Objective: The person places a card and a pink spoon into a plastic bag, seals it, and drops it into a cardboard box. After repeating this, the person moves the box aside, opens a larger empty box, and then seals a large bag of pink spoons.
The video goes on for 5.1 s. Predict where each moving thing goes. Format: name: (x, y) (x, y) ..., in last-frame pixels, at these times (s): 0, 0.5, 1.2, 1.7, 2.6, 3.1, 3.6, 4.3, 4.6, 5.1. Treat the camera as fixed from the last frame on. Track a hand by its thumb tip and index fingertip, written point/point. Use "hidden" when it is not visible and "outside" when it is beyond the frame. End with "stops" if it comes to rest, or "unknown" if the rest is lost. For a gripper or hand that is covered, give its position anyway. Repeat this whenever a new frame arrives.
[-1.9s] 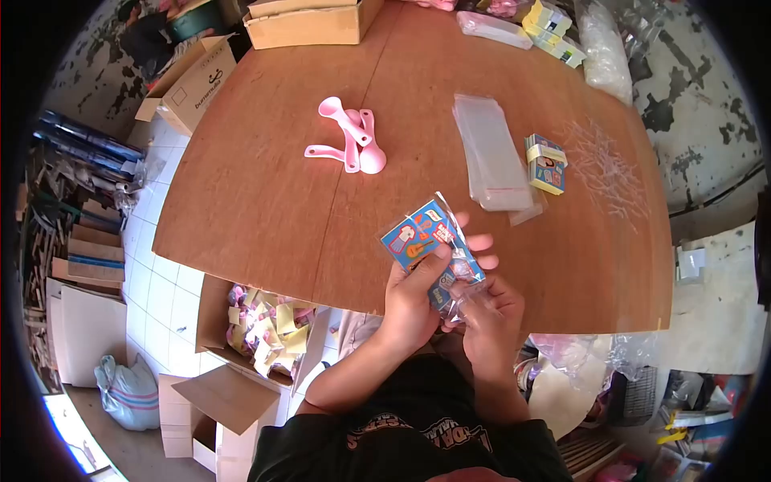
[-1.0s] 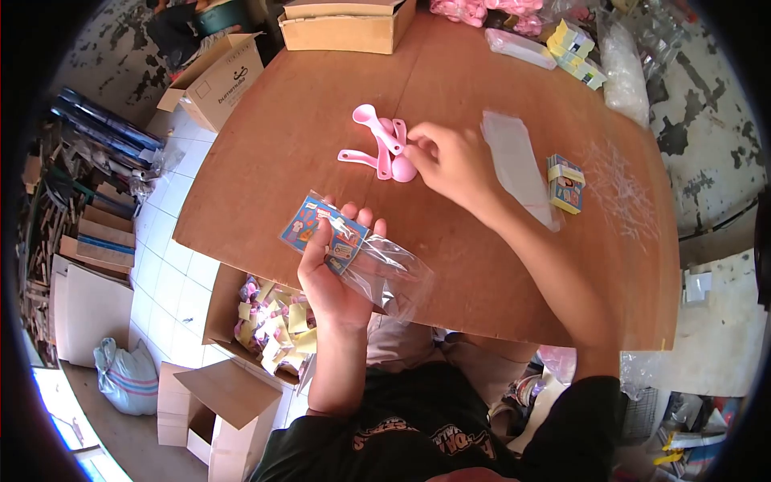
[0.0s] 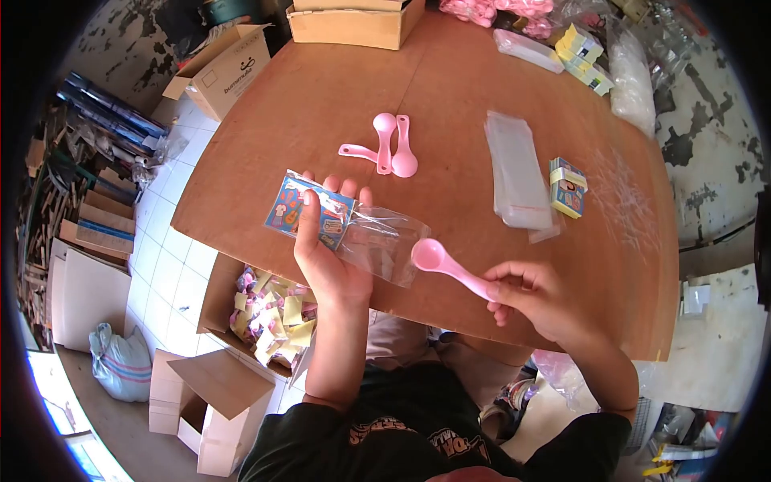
blue printed card with yellow back: (308, 212) (334, 217) (522, 140) hidden hidden (479, 320) (486, 309) (503, 262) (527, 227) (491, 262)
clear plastic bag: (351, 230) (371, 240) (547, 172) (512, 246) (518, 300) (490, 271) (491, 264) (514, 231) (552, 220) (508, 226)
pink plastic spoon: (452, 268) (436, 268) (553, 165) (491, 264) (487, 279) (484, 285) (487, 275) (513, 233) (547, 221) (505, 227)
left hand: (303, 197)/(306, 175) (338, 208)/(341, 178) (388, 206)/(411, 184) (519, 283)/(516, 209) (502, 287)/(515, 274) (468, 249)/(478, 219) (468, 244)/(468, 224) (495, 218)/(497, 208) (472, 245)/(448, 173) (507, 252)/(499, 199)
right hand: (491, 285)/(483, 282) (480, 287)/(468, 284) (592, 197)/(583, 184) (542, 198)/(546, 224) (542, 276)/(552, 270) (625, 179)/(620, 184) (611, 144)/(610, 145) (555, 227)/(542, 184) (564, 193)/(563, 185) (552, 227)/(532, 204)

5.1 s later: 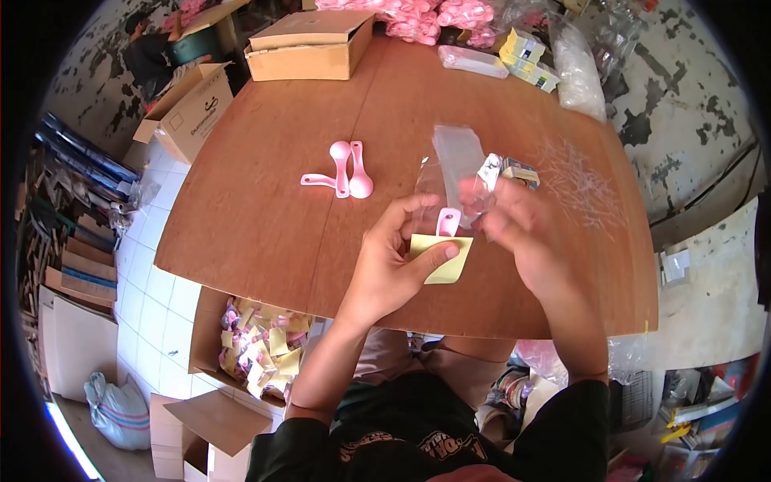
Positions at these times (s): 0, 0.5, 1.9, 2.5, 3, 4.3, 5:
blue printed card with yellow back: (441, 259) (437, 278) (422, 276) (410, 286) hidden hidden hidden
clear plastic bag: (448, 223) (445, 236) (426, 262) (412, 270) hidden hidden hidden
pink plastic spoon: (447, 225) (445, 244) (430, 246) (420, 257) hidden hidden hidden
clear plastic bag: hidden hidden hidden hidden (466, 178) (416, 243) (400, 238)
blue printed card with yellow back: hidden hidden hidden hidden hidden (517, 178) (535, 214)
left hand: (454, 247)/(439, 202) (426, 231)/(431, 227) (393, 240)/(411, 236) (393, 263)/(389, 236) (288, 350)/(290, 320) (434, 239)/(445, 225) (418, 231)/(402, 205)
right hand: (482, 215)/(466, 200) (454, 230)/(448, 227) (463, 242)/(450, 241) (438, 273)/(440, 251) (495, 211)/(493, 200) (510, 221)/(510, 206) (562, 232)/(559, 229)

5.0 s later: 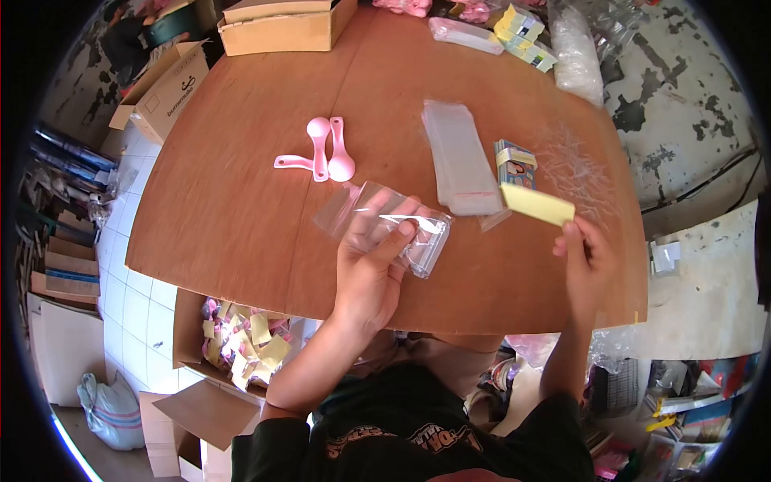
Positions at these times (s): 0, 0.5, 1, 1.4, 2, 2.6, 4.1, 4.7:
pink plastic spoon: (339, 152) (339, 152) (339, 152) (339, 152) (339, 152) (339, 152) (339, 152) (354, 146)
clear plastic bag: (385, 227) (374, 227) (381, 229) (381, 224) (413, 240) (402, 250) (342, 273) (322, 265)
blue printed card with yellow back: (537, 205) (469, 239) (466, 236) (447, 249) (430, 243) (411, 250) (299, 243) (272, 242)
left hand: (408, 225)/(390, 192) (415, 224)/(396, 192) (409, 223)/(392, 192) (409, 220)/(390, 186) (434, 239)/(435, 210) (420, 249)/(424, 215) (306, 231)/(314, 207) (276, 227)/(283, 198)
right hand: (566, 226)/(562, 222) (503, 271)/(508, 257) (494, 272)/(498, 260) (476, 281)/(480, 267) (472, 274)/(481, 241) (455, 276)/(469, 243) (415, 308)/(410, 293) (382, 129)/(366, 130)

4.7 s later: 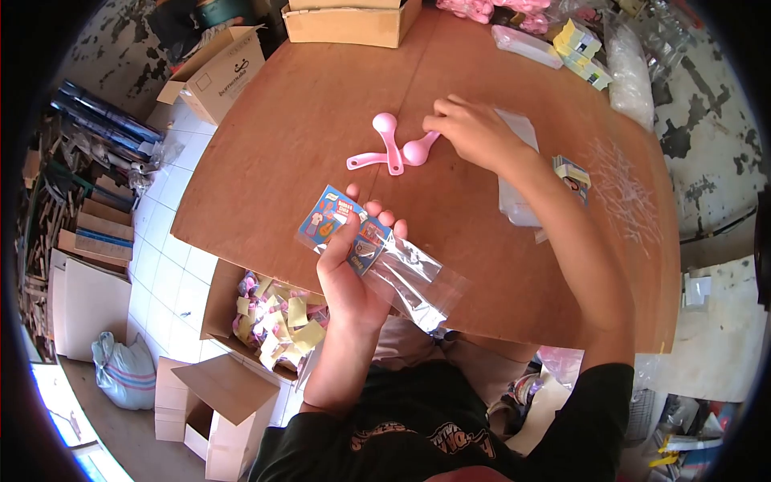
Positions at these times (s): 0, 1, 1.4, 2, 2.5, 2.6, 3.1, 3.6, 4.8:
pink plastic spoon: (423, 146) (488, 275) (467, 275) (466, 285) (602, 229) (620, 181) (493, 308) (497, 319) (508, 280)
clear plastic bag: (383, 258) (376, 228) (421, 248) (424, 256) (564, 209) (595, 172) (503, 294) (511, 307) (516, 275)
blue printed card with yellow back: (345, 230) (334, 208) (378, 220) (385, 225) (512, 181) (538, 135) (476, 344) hidden (500, 307)
left hand: (351, 217)/(359, 189) (319, 184)/(334, 174) (376, 196)/(388, 185) (385, 203)/(404, 188) (376, 215)/(409, 190) (384, 222)/(401, 189) (504, 274)/(508, 229) (490, 289)/(507, 255) (512, 259)/(510, 229)
right hand: (452, 133)/(437, 132) (517, 291)/(520, 273) (508, 305)/(505, 302) (496, 319)/(495, 319) (637, 277)/(649, 252) (646, 220)/(651, 190) (542, 262)/(534, 252) (528, 261)/(528, 247) (535, 264)/(535, 235)

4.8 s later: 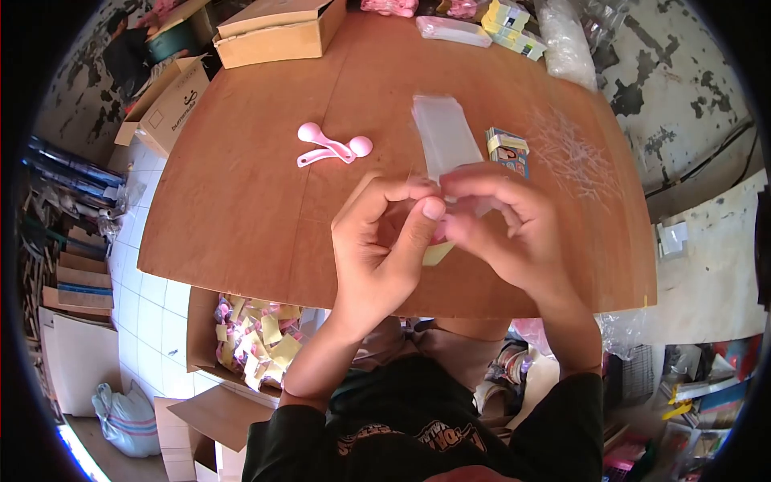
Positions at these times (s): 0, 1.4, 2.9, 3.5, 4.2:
pink plastic spoon: (438, 229) (407, 234) hidden hidden hidden
clear plastic bag: (443, 223) (405, 256) hidden hidden hidden
blue printed card with yellow back: (436, 253) (403, 274) hidden hidden hidden
clear plastic bag: hidden hidden (445, 145) (409, 215) (368, 232)
left hand: (436, 210)/(429, 186) (369, 221)/(375, 210) (290, 343)/(286, 319) (427, 251)/(433, 225) (388, 238)/(378, 205)
right hand: (458, 210)/(454, 188) (437, 224)/(425, 218) (478, 191)/(477, 182) (445, 262)/(450, 254) (520, 172)/(522, 162)

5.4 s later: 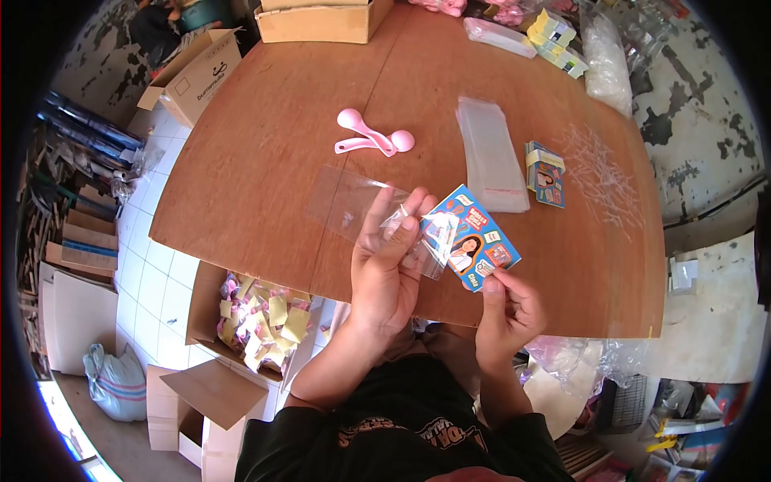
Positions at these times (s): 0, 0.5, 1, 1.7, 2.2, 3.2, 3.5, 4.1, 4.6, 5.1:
clear plastic bag: (381, 221) (401, 230) (420, 235) (417, 225) (424, 240) (421, 245) (424, 245) (346, 238) (343, 231) (368, 211)
blue printed card with yellow back: (470, 237) (435, 249) (433, 238) (456, 239) (444, 239) (413, 231) (409, 228) (300, 214) (293, 205) (327, 192)
pink plastic spoon: (365, 129) (365, 129) (365, 129) (365, 129) (365, 129) (365, 129) (365, 129) (365, 129) (376, 120) (438, 279)
left hand: (409, 220)/(392, 189) (425, 229)/(406, 188) (462, 266)/(466, 236) (470, 275)/(472, 241) (414, 211)/(428, 179) (427, 239)/(438, 189) (435, 249)/(444, 197) (292, 197)/(317, 177) (263, 186)/(298, 171) (294, 172)/(331, 161)
right hand: (489, 282)/(497, 272) (465, 290)/(476, 271) (469, 271)/(490, 254) (489, 264)/(489, 246) (462, 287)/(460, 263) (441, 280)/(447, 271) (445, 274)/(459, 257) (408, 154)/(410, 142) (395, 147)/(395, 133) (489, 310)/(485, 302)

